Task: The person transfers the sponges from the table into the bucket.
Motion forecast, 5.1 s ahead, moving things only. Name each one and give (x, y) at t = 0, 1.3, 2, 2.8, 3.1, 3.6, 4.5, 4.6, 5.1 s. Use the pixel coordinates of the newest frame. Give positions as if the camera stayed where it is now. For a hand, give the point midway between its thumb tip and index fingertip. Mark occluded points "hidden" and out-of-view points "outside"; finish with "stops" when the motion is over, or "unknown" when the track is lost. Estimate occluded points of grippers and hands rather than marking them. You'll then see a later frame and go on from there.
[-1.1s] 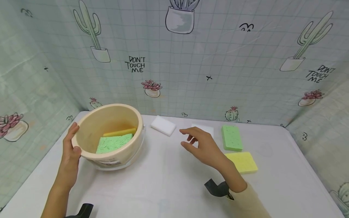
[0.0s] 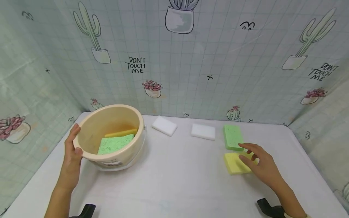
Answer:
yellow sponge: (240, 163) (242, 163) (241, 163) (238, 157) (227, 153) (213, 142) (185, 124) (181, 122) (153, 122)
right hand: (239, 152) (251, 163) (250, 165) (248, 160) (239, 156) (224, 146) (198, 128) (194, 126) (167, 124)

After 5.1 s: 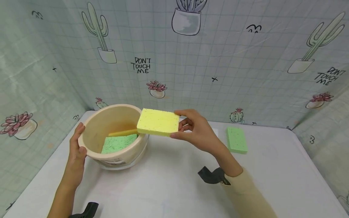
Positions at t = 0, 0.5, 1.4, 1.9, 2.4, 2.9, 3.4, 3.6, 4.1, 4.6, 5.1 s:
yellow sponge: (158, 122) (129, 126) (113, 137) (118, 141) stops
right hand: (171, 125) (143, 126) (122, 134) (123, 133) (130, 129) (149, 126) (173, 126) (184, 131) (190, 134) (187, 135) (178, 131)

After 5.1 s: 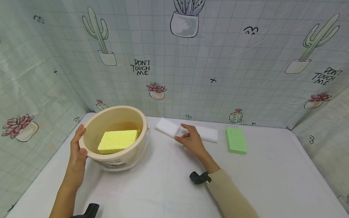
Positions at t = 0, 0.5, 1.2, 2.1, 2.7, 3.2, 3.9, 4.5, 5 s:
white sponge: (167, 127) (167, 127) (167, 126) (169, 121) (162, 111) (144, 112) (119, 123) (113, 130) (113, 134)
right hand: (177, 131) (176, 130) (173, 131) (178, 125) (173, 118) (157, 117) (132, 126) (125, 131) (124, 133)

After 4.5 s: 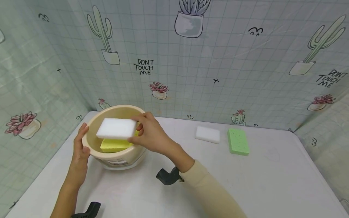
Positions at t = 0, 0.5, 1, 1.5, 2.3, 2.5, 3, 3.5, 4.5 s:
white sponge: (117, 129) (116, 134) (120, 137) stops
right hand: (128, 130) (127, 133) (127, 132) (138, 126) (180, 124) (191, 126) (206, 132) (209, 133) (210, 139)

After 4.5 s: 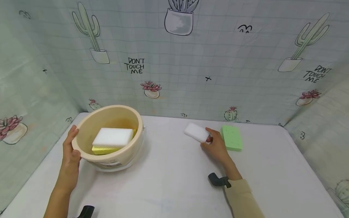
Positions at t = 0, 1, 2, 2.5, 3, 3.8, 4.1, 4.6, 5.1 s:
white sponge: (197, 133) (199, 132) (183, 120) (154, 119) (124, 121) (103, 128) (98, 129) (94, 131) (88, 134)
right hand: (204, 137) (205, 137) (188, 124) (163, 121) (135, 120) (108, 123) (99, 121) (94, 124) (90, 130)

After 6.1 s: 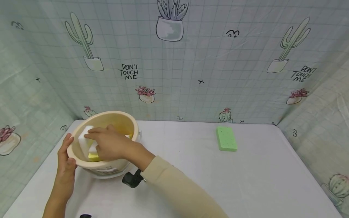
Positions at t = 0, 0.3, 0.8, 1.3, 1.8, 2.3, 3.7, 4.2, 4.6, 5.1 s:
green sponge: (227, 139) (227, 139) (227, 139) (227, 139) (227, 139) (227, 139) (227, 139) (227, 138) (225, 137) (211, 128)
right hand: (88, 143) (86, 145) (94, 133) (139, 126) (182, 129) (217, 135) (227, 143) (230, 145) (229, 143) (216, 135)

